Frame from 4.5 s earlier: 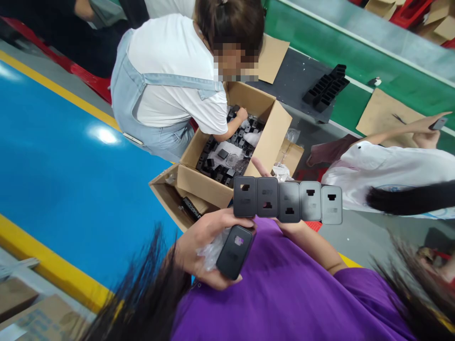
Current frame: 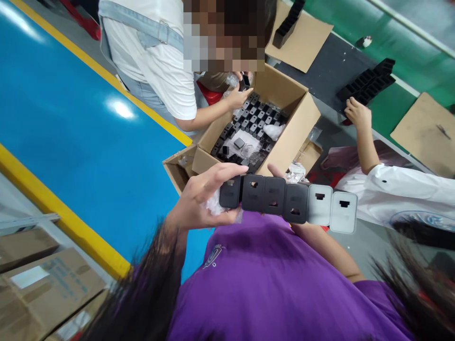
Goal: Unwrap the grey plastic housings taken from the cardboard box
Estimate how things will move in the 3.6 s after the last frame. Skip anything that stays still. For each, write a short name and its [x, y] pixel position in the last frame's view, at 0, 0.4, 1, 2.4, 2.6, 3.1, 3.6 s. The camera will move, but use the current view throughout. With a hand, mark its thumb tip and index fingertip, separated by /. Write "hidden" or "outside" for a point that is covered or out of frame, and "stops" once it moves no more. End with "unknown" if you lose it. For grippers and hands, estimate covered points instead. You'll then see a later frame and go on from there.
dark grey plastic housing: [231, 190] [238, 194] [230, 161] [215, 188] [221, 178] [241, 168] [243, 186]
row of grey plastic housings: hidden hidden [259, 153] hidden [243, 151] [282, 162] [277, 186]
crumpled clear plastic wrappers: [216, 203] [222, 208] [223, 182] [217, 207] [222, 197] [237, 189] [228, 195]
left hand: [240, 209]/[247, 172] [247, 209]/[247, 174] [236, 167]/[229, 154] [220, 190]/[213, 180] [225, 179]/[218, 168] [250, 180]/[242, 154] [250, 197]/[249, 166]

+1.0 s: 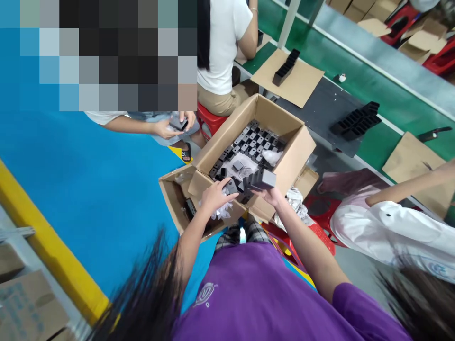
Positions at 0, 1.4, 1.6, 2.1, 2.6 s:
dark grey plastic housing: [230, 188] [212, 216] [220, 207] [242, 204] [244, 225]
row of grey plastic housings: [259, 181] hidden [244, 180] [283, 199] [278, 223]
crumpled clear plastic wrappers: [222, 209] [213, 237] [220, 228] [237, 226] [228, 235]
left hand: [235, 195]/[230, 180] [217, 218]/[212, 206] [224, 209]/[217, 195] [250, 218]/[244, 188] [250, 239]/[251, 204]

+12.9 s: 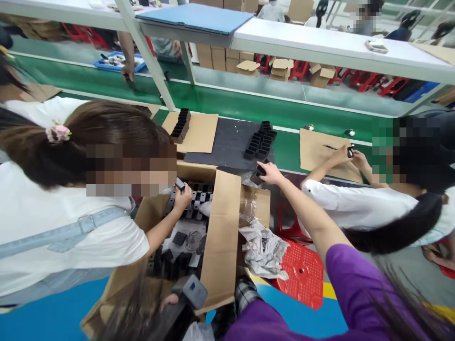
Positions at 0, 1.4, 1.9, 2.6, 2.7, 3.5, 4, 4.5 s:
dark grey plastic housing: [174, 317] [202, 264] [198, 309] outside outside outside outside outside
row of grey plastic housings: [259, 173] [253, 158] hidden hidden hidden hidden hidden hidden
grey plastic housing: [191, 292] [216, 243] [221, 265] outside outside outside outside outside
crumpled clear plastic wrappers: [198, 332] [214, 292] outside outside outside hidden hidden hidden
left hand: [215, 192]/[215, 185] [184, 260]/[205, 251] [195, 327]/[196, 286] outside outside outside unknown
right hand: [260, 176]/[257, 162] [252, 168]/[249, 155] [218, 296]/[210, 251] outside outside outside unknown

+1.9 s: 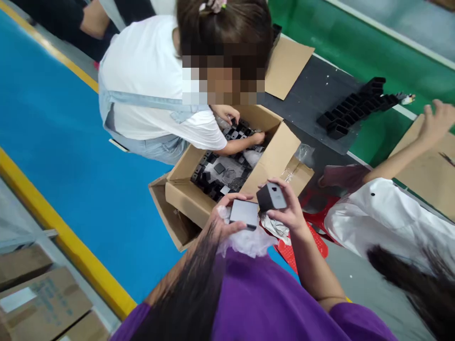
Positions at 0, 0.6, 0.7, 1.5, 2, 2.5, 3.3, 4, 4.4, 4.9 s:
dark grey plastic housing: [245, 214] [187, 272] [187, 281] [169, 338] outside outside [177, 326] [176, 305] [171, 304] [169, 314]
grey plastic housing: [272, 197] [213, 266] [213, 274] [200, 330] [200, 336] [201, 333] [214, 328] [215, 309] [209, 318] [205, 317]
crumpled clear plastic wrappers: [245, 240] [179, 306] [175, 311] outside outside outside outside [157, 334] [150, 334] outside
left hand: [245, 223]/[243, 199] [203, 314]/[193, 251] [196, 314]/[187, 261] outside/[163, 323] outside/[161, 328] outside/[162, 324] outside/[178, 304] [182, 317]/[158, 306] [177, 313]/[152, 306] [177, 331]/[152, 311]
right hand: [263, 216]/[265, 182] [196, 291]/[206, 247] [193, 299]/[207, 252] outside/[191, 299] outside/[191, 303] outside/[190, 301] outside/[197, 292] [187, 315]/[201, 286] [177, 330]/[194, 290] [174, 331]/[193, 290]

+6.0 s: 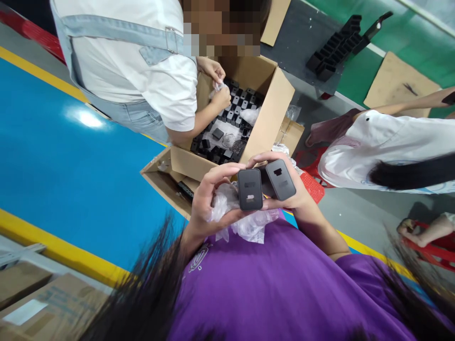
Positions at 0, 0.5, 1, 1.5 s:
dark grey plastic housing: [250, 189] [246, 187] [252, 202] [251, 187]
grey plastic housing: [279, 179] [277, 178] [271, 184] [272, 180]
crumpled clear plastic wrappers: [240, 213] [236, 209] [234, 218] [232, 207]
left hand: [257, 215]/[240, 173] [253, 207]/[248, 166] [249, 218]/[250, 188] [245, 201]/[246, 167]
right hand: [257, 214]/[257, 162] [253, 210]/[255, 162] [270, 233]/[241, 160] [251, 215]/[249, 155]

